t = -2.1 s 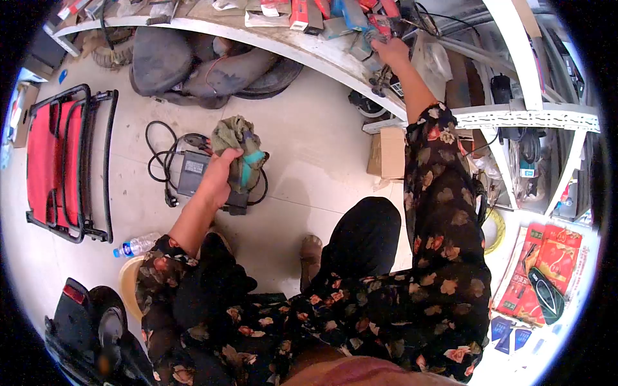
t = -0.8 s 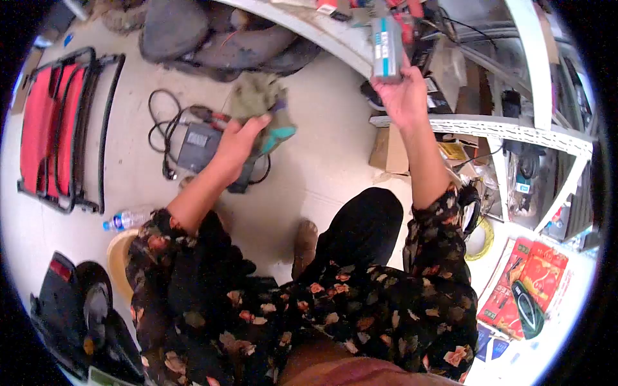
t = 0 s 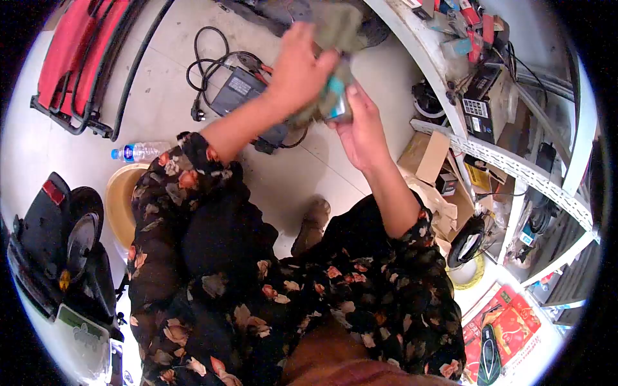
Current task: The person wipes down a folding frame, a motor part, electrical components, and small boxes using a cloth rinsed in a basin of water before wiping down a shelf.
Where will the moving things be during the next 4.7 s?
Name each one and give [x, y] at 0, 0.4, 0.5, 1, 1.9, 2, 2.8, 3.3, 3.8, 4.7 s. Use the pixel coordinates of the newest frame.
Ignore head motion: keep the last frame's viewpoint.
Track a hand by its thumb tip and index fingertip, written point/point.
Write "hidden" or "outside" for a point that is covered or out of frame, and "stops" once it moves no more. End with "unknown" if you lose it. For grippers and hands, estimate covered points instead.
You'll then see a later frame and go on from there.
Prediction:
olive green cleaning cloth: [333, 41] [348, 52] [367, 84] [352, 55] [365, 93] [353, 66] [336, 45] [329, 72] [359, 91] [298, 57]
small teal and white box: [337, 96] [357, 93] [365, 48] [349, 103] [351, 54] [349, 102] [336, 100] [380, 71] [367, 50] [448, 81]
left hand: [333, 54]/[322, 32] [344, 84]/[333, 60] [352, 118]/[347, 89] [344, 84]/[332, 51] [337, 115]/[336, 104] [336, 90]/[327, 77] [329, 74]/[313, 61] [314, 97]/[311, 74] [354, 122]/[334, 100] [300, 54]/[293, 62]
right hand: [350, 88]/[338, 77] [373, 72]/[355, 61] [378, 75]/[360, 65] [358, 76]/[347, 68] [370, 79]/[353, 71] [359, 76]/[344, 68] [354, 76]/[335, 71] [398, 74]/[378, 64] [377, 69]/[360, 62] [454, 79]/[445, 78]

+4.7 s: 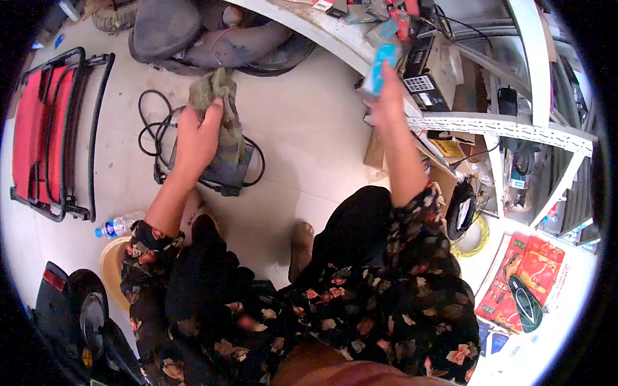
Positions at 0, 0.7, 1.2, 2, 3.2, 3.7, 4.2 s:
olive green cleaning cloth: [220, 104] [230, 110] [228, 112] [250, 72] [215, 93] [199, 110] [269, 93]
small teal and white box: [380, 69] hidden hidden [391, 48] stops
dusty teal box: [382, 32] [389, 34] [393, 35] [269, 127] [262, 112] [265, 105] [275, 95]
left hand: [220, 101]/[218, 110] [232, 112]/[236, 114] [230, 115]/[233, 117] [253, 93]/[232, 83] [189, 65]/[189, 68] [174, 68]/[186, 64] [272, 124]/[250, 110]
right hand: [385, 65]/[377, 67] [365, 28]/[391, 26] [389, 40]/[397, 40] [286, 113]/[269, 108] [288, 109]/[259, 118] [298, 103]/[261, 102] [291, 91]/[277, 77]

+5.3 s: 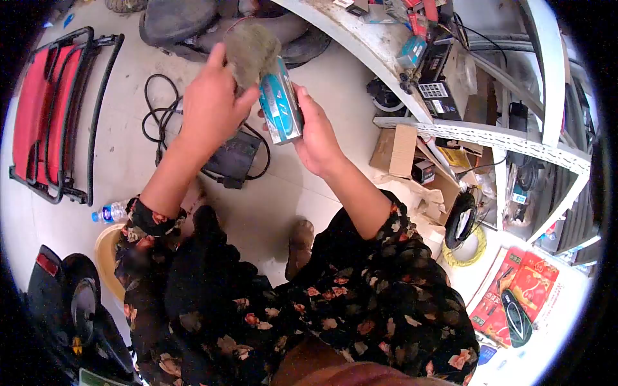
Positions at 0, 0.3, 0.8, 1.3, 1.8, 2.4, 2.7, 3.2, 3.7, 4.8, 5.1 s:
olive green cleaning cloth: [251, 50] [302, 99] [254, 53] [236, 85] [234, 88] [236, 93] [239, 93] [339, 79] [407, 23] [418, 45] [418, 45]
dusty teal box: [279, 101] [295, 63] [286, 100] [418, 11] [417, 44] hidden hidden hidden hidden hidden hidden
left hand: [253, 88]/[239, 71] [286, 132]/[274, 115] [253, 78]/[234, 76] [233, 91]/[231, 78] [236, 97]/[238, 88] [238, 98]/[240, 92] [242, 99]/[248, 93] [268, 107]/[280, 97] [229, 121]/[243, 112] [233, 129]/[246, 122] [233, 128]/[244, 122]
right hand: [298, 89]/[275, 83] [319, 83]/[298, 78] [307, 91]/[286, 88] [432, 10]/[420, 4] [403, 47]/[419, 50] [426, 3]/[429, 3] [384, 39]/[387, 29] [345, 86]/[363, 50] [394, 26]/[418, 30] [365, 27]/[394, 5] [370, 20]/[402, 7]

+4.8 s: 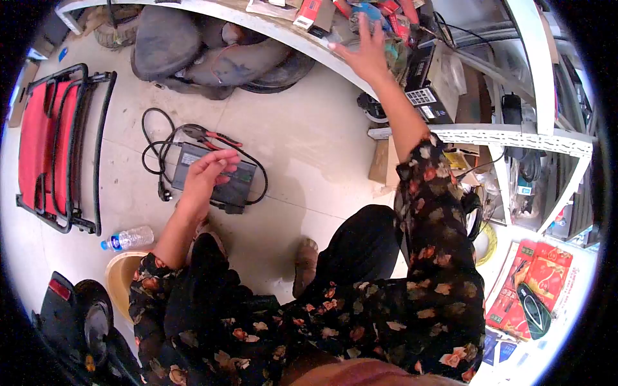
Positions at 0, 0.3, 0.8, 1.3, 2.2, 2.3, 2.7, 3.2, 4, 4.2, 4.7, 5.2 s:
olive green cleaning cloth: [396, 52] [396, 52] [396, 52] [386, 45] [378, 43] [373, 46] [351, 40] [378, 68] [376, 67] [346, 75] [227, 137] [371, 63]
left hand: [222, 161]/[234, 154] [222, 160]/[233, 153] [225, 161]/[236, 155] [224, 161]/[235, 155] [227, 163]/[237, 157] [231, 163]/[241, 159] [238, 166]/[248, 162] [227, 172]/[237, 167] [230, 172]/[240, 168] [236, 165]/[245, 166] [195, 151]/[212, 144] [210, 166]/[219, 158]
right hand: [341, 43]/[367, 16] [347, 34]/[377, 16] [366, 34]/[397, 20] [384, 45]/[404, 45] [374, 45]/[391, 38] [366, 50]/[382, 40] [346, 47]/[357, 31] [375, 71]/[388, 64] [374, 70]/[386, 69] [353, 74]/[360, 68] [259, 111]/[230, 116] [374, 67]/[387, 66]

